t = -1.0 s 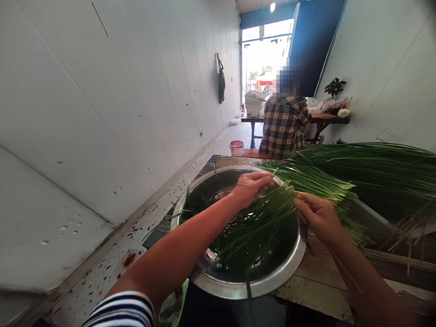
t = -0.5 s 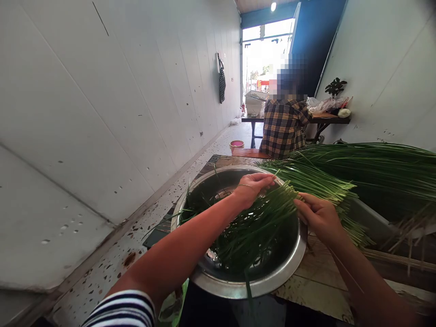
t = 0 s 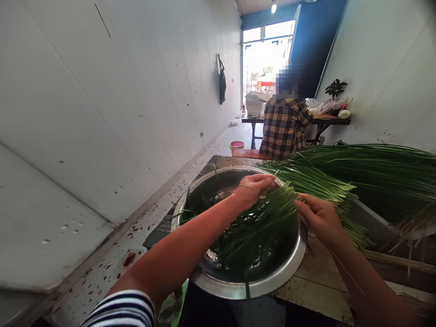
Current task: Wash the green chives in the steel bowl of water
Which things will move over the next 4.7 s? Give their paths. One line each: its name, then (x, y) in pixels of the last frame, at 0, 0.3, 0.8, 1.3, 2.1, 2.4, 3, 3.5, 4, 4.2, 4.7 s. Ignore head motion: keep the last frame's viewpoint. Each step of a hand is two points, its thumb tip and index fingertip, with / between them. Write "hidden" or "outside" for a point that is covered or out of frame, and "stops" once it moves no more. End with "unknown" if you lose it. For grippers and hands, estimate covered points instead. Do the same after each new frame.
bunch of green chives on a thin skewer: (264, 219) (264, 219) (265, 218) (267, 219) (264, 226) (265, 224) (267, 219) (262, 214) (256, 210) stops
left hand: (275, 179)/(275, 179) (276, 179)/(275, 178) (276, 179)/(276, 178) (280, 187)/(285, 187) (245, 214)/(250, 200) (181, 186)/(199, 180) (233, 281)/(233, 281) (253, 195)/(255, 195) (253, 183)/(255, 183) (256, 178)/(256, 178) (259, 178)/(260, 179)
right hand: (294, 201)/(288, 199) (294, 201)/(287, 199) (294, 202)/(288, 201) (295, 199)/(289, 198) (296, 212)/(291, 206) (299, 211)/(294, 204) (296, 210)/(292, 202) (288, 200)/(284, 195) (278, 194)/(275, 192) (275, 193)/(271, 193) (275, 195)/(271, 193)

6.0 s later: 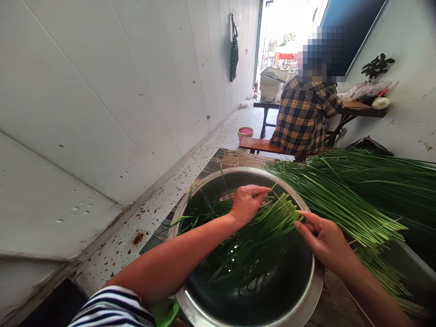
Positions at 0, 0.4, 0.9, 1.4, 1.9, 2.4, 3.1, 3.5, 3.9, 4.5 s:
left hand: (267, 194)/(272, 191) (271, 199)/(279, 199) (265, 202)/(270, 200) (262, 190)/(263, 190) (271, 192)/(272, 191) (273, 194)/(274, 192) (273, 195)/(275, 192) (255, 186)/(259, 184) (258, 191)/(259, 189) (268, 190)/(270, 189)

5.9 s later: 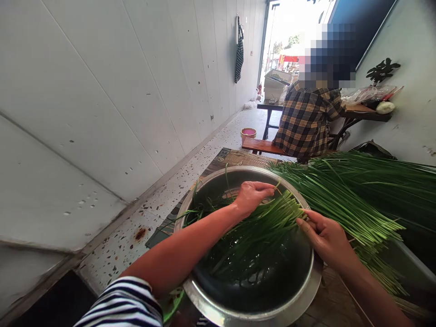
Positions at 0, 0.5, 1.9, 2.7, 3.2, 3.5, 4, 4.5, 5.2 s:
left hand: (276, 190)/(276, 187) (274, 196)/(278, 194) (276, 192)/(276, 190) (276, 192)/(276, 190) (276, 195)/(277, 190) (276, 198)/(281, 196) (256, 208)/(252, 199) (249, 190)/(246, 184) (262, 191)/(263, 187)
right hand: (296, 221)/(289, 213) (296, 221)/(289, 213) (294, 223)/(287, 215) (295, 223)/(288, 213) (297, 220)/(290, 217) (298, 220)/(291, 213) (300, 228)/(294, 221) stops

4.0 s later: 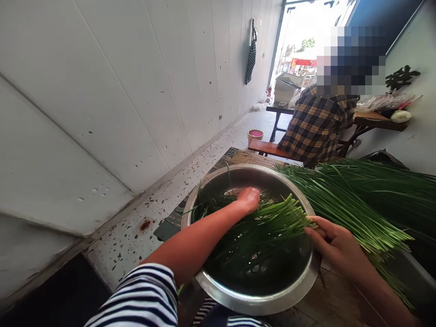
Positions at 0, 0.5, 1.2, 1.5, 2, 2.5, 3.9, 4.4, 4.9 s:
left hand: (260, 208)/(257, 199) (254, 190)/(252, 184) (268, 191)/(268, 188) (279, 192)/(278, 193) (283, 194)/(280, 194) (284, 193)/(281, 194) (275, 184)/(269, 162) (258, 165)/(259, 154) (253, 194)/(257, 192)

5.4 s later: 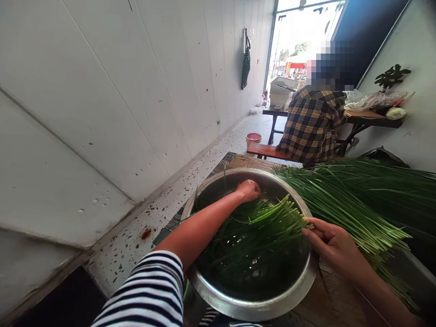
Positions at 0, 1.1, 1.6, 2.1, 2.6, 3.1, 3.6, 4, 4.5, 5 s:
bunch of green chives on a thin skewer: (270, 229) (266, 230) (267, 229) (267, 228) (271, 240) (259, 261) (261, 260) (270, 235) (270, 230) (269, 229)
left hand: (256, 194)/(260, 195) (275, 197)/(276, 198) (277, 196)/(276, 198) (278, 201)/(280, 200) (254, 209)/(253, 199) (250, 204)/(251, 201) (251, 189)/(250, 184) (251, 188)/(252, 186) (264, 192)/(264, 189) (270, 199)/(268, 198)
right hand: (300, 232)/(292, 226) (295, 231)/(287, 221) (296, 231)/(289, 225) (298, 228)/(290, 223) (306, 261)/(294, 247) (308, 294)/(283, 284) (302, 297)/(283, 279) (303, 238)/(293, 229) (304, 228)/(294, 223) (302, 228)/(292, 222)

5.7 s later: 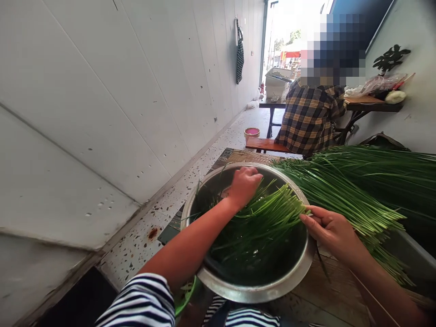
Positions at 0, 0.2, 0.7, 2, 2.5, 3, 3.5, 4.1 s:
left hand: (260, 183)/(264, 178) (266, 191)/(264, 185) (263, 182)/(266, 176) (274, 187)/(273, 185) (276, 187)/(273, 185) (276, 188)/(274, 186) (278, 189)/(276, 188) (278, 185)/(277, 188)

